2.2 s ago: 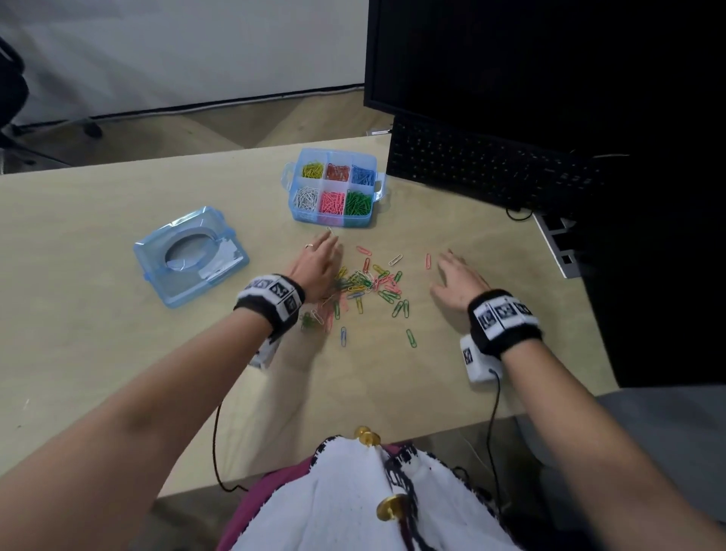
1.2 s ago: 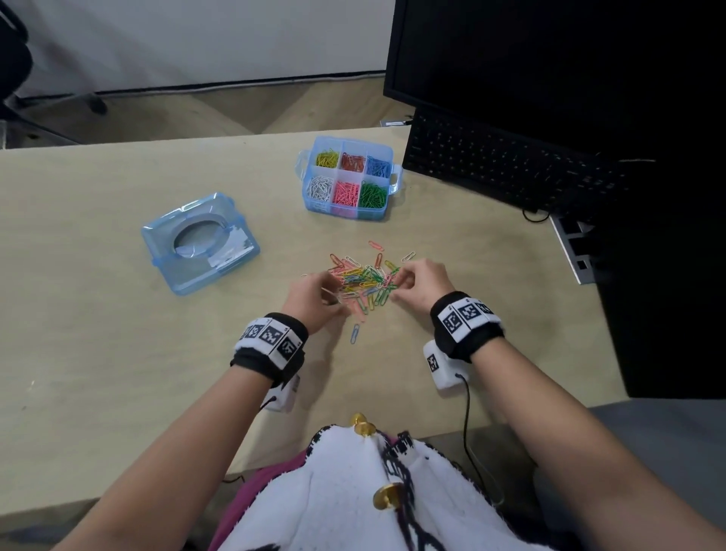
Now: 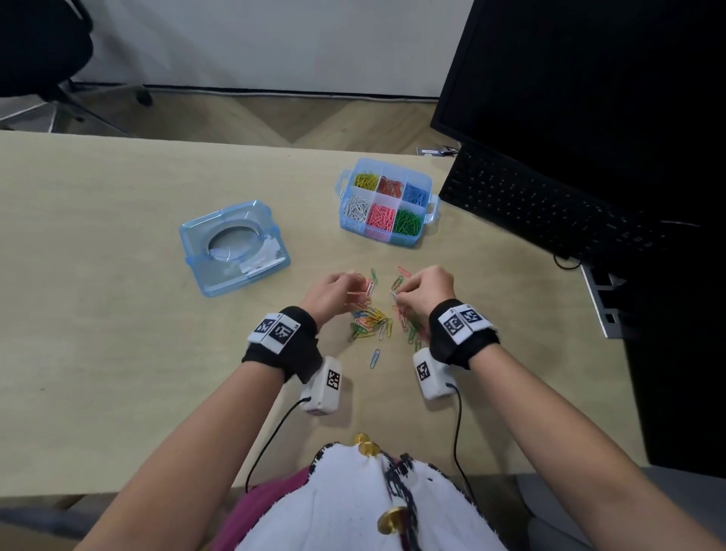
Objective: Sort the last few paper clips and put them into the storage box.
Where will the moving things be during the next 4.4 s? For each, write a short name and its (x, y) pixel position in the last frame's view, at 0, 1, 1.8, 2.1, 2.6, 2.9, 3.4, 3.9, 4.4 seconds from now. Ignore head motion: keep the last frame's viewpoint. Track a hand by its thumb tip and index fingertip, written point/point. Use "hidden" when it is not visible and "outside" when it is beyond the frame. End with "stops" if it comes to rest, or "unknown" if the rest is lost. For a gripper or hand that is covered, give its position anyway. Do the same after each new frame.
handful of mixed-colour paper clips: (363, 295) (306, 288) (310, 298) (331, 300) (344, 279) (345, 269) (351, 267) (349, 262) (350, 259)
loose pile of coloured paper clips: (372, 324) (368, 318) (389, 313) stops
left hand: (354, 272)/(368, 284) (308, 271)/(316, 266) (310, 279)/(328, 271) (328, 277)/(352, 278) (346, 263)/(368, 259) (348, 247)/(379, 249) (347, 239)/(379, 241) (345, 238)/(377, 238) (347, 239)/(373, 242)
right hand: (400, 295)/(398, 292) (352, 289)/(346, 260) (377, 314)/(373, 309) (368, 287)/(368, 277) (374, 264)/(360, 241) (354, 269)/(352, 247) (345, 243)/(349, 232) (354, 245)/(351, 241) (371, 246)/(369, 238)

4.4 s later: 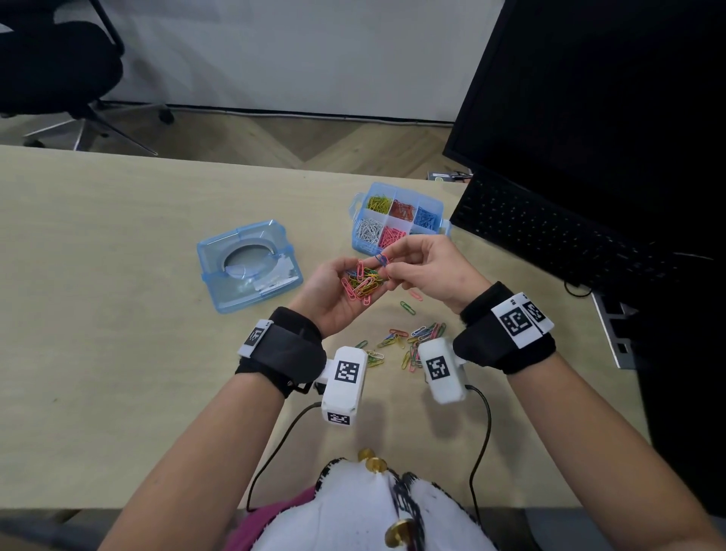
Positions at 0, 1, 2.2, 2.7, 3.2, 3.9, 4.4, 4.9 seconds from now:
handful of mixed-colour paper clips: (364, 283) (355, 278) (355, 268) (341, 268) (357, 269) (345, 258) stops
few red paper clips: hidden hidden hidden (343, 269) (379, 226) (397, 205) hidden hidden
left hand: (361, 263)/(387, 267) (350, 261)/(379, 257) (344, 248)/(378, 247) (340, 247)/(367, 248) (344, 248)/(368, 242) (329, 244)/(362, 234) (329, 244)/(361, 239) (336, 245)/(367, 240)
right hand: (385, 270)/(383, 263) (415, 221)/(414, 219) (380, 232)/(376, 225) (336, 271)/(338, 268) (382, 202)/(357, 218) (396, 215)/(398, 211) (353, 260)/(345, 236) (364, 246)/(366, 238)

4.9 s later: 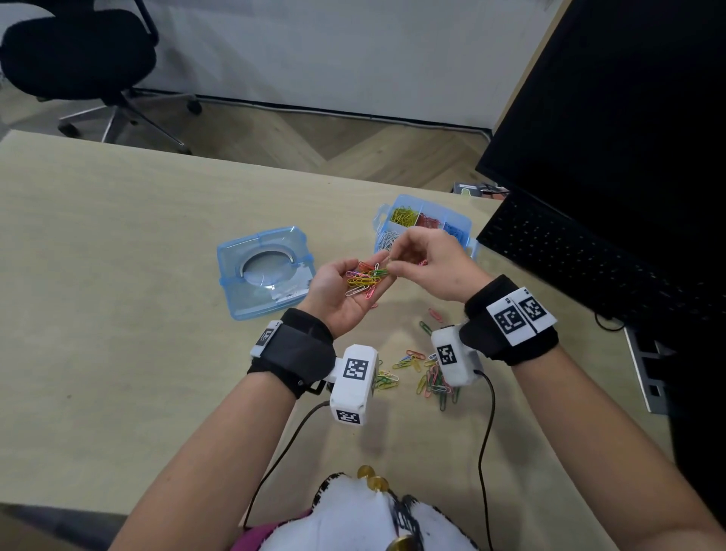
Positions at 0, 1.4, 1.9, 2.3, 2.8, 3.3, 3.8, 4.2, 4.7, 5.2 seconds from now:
handful of mixed-colour paper clips: (365, 279) (376, 281) (373, 281) (377, 282) (371, 285) (368, 281) (375, 276) stops
small bunch of yellow paper clips: hidden hidden hidden hidden hidden hidden hidden (404, 236) (416, 243) (428, 252)
left hand: (359, 263)/(391, 261) (370, 262)/(406, 260) (373, 260)/(408, 266) (370, 264)/(409, 264) (370, 258)/(399, 263) (375, 260)/(396, 258) (370, 254)/(401, 254) (371, 257)/(403, 258) (368, 253)/(404, 253) (364, 254)/(400, 254)
right hand: (388, 267)/(392, 260) (419, 238)/(413, 233) (391, 276)/(385, 269) (424, 237)/(420, 241) (382, 277)/(372, 277) (373, 272)/(369, 270) (382, 257)/(391, 254) (402, 244)/(393, 226) (395, 247)/(398, 256) (415, 232)/(414, 247)

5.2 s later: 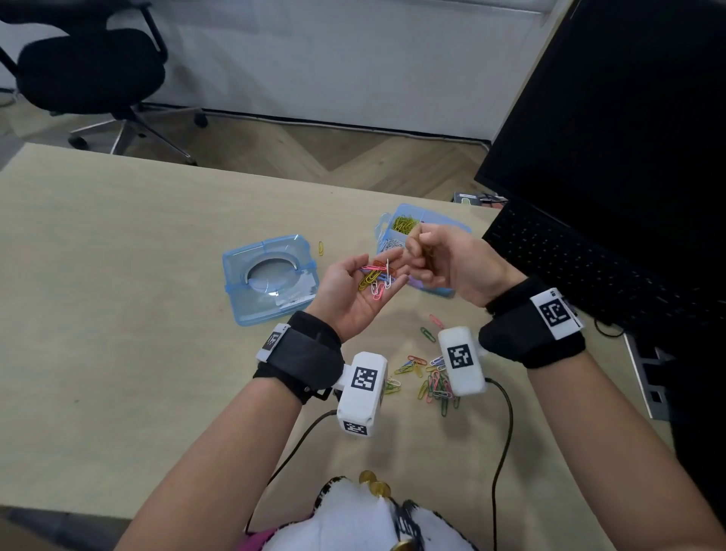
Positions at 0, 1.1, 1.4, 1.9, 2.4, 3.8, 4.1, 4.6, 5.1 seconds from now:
handful of mixed-colour paper clips: (377, 279) (377, 288) (375, 286) (336, 283) (290, 297) (327, 277) (362, 296) (413, 295) (445, 289)
small bunch of yellow paper clips: (428, 257) (422, 235) (421, 229) (417, 224) (404, 223) hidden hidden hidden hidden
left hand: (366, 260)/(401, 260) (369, 262)/(401, 264) (370, 269)/(404, 267) (328, 267)/(356, 260) (286, 280)/(313, 274) (318, 257)/(350, 250) (362, 265)/(402, 265) (413, 262)/(460, 273) (439, 258)/(484, 263)
right hand: (416, 238)/(415, 252) (373, 259)/(372, 258) (424, 216)/(416, 226) (416, 214)/(408, 218) (323, 252)/(311, 248) (374, 231)/(363, 223) (374, 283)/(362, 261) (424, 281)/(439, 272) (514, 249)/(502, 236)

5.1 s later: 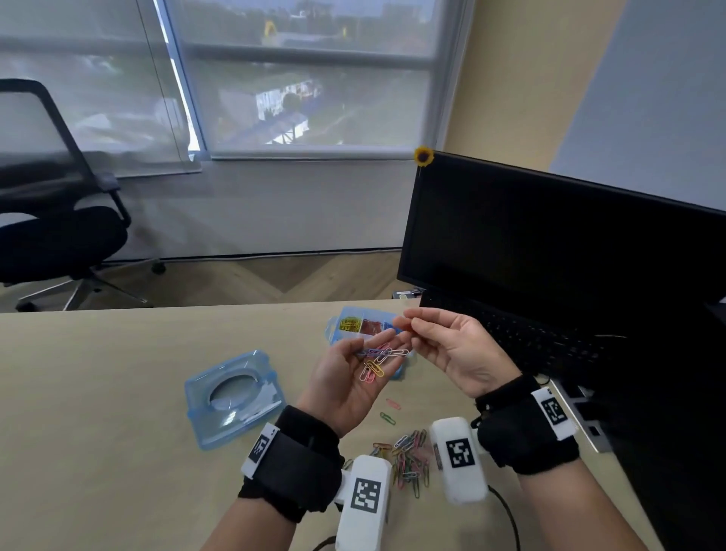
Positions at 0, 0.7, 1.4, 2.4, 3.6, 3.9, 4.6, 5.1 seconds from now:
handful of mixed-colour paper clips: (377, 362) (338, 370) (339, 355) (359, 361) (331, 365) (335, 359) (332, 359) (338, 362)
left hand: (367, 340)/(400, 336) (327, 353)/(355, 347) (329, 336)/(357, 329) (362, 336)/(388, 336) (321, 346)/(350, 338) (328, 333)/(357, 334) (321, 337)/(351, 330) (330, 335)/(357, 332)
right hand: (414, 321)/(404, 314) (393, 327)/(381, 332) (358, 332)/(347, 329) (372, 349)/(369, 344) (391, 313)/(386, 310) (341, 356)/(330, 337) (366, 328)/(361, 329) (343, 346)/(355, 349)

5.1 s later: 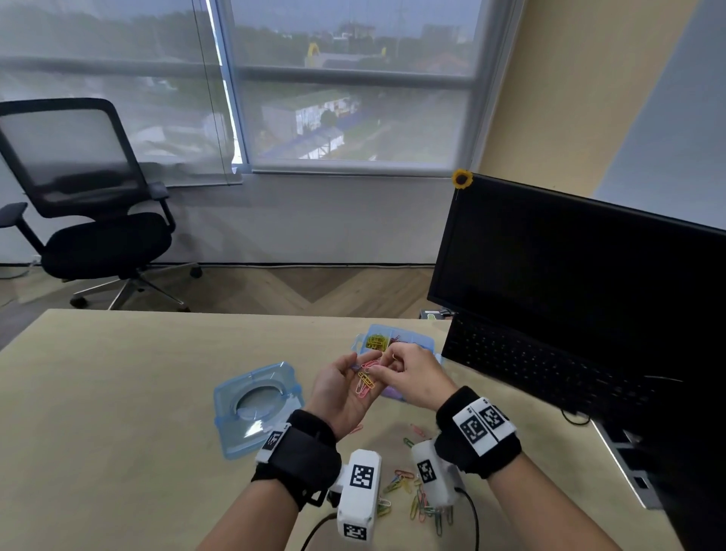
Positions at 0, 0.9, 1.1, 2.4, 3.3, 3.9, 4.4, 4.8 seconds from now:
handful of mixed-colour paper clips: (364, 383) (356, 372) (355, 374) (303, 436) (359, 402) (363, 396) (342, 395) (345, 394)
few white paper clips: hidden hidden (357, 372) (397, 358) (371, 362) stops
left hand: (357, 355)/(385, 353) (351, 351)/(381, 344) (350, 355)/(378, 351) (299, 415)/(313, 408) (352, 379)/(381, 378) (354, 379)/(375, 375) (338, 382)/(358, 373) (340, 384)/(367, 378)
right hand: (370, 367)/(383, 371) (357, 378)/(354, 370) (363, 365)/(356, 368) (392, 348)/(383, 354) (373, 380)/(371, 381) (360, 402)/(373, 399) (375, 376)/(380, 379) (349, 387)/(343, 381)

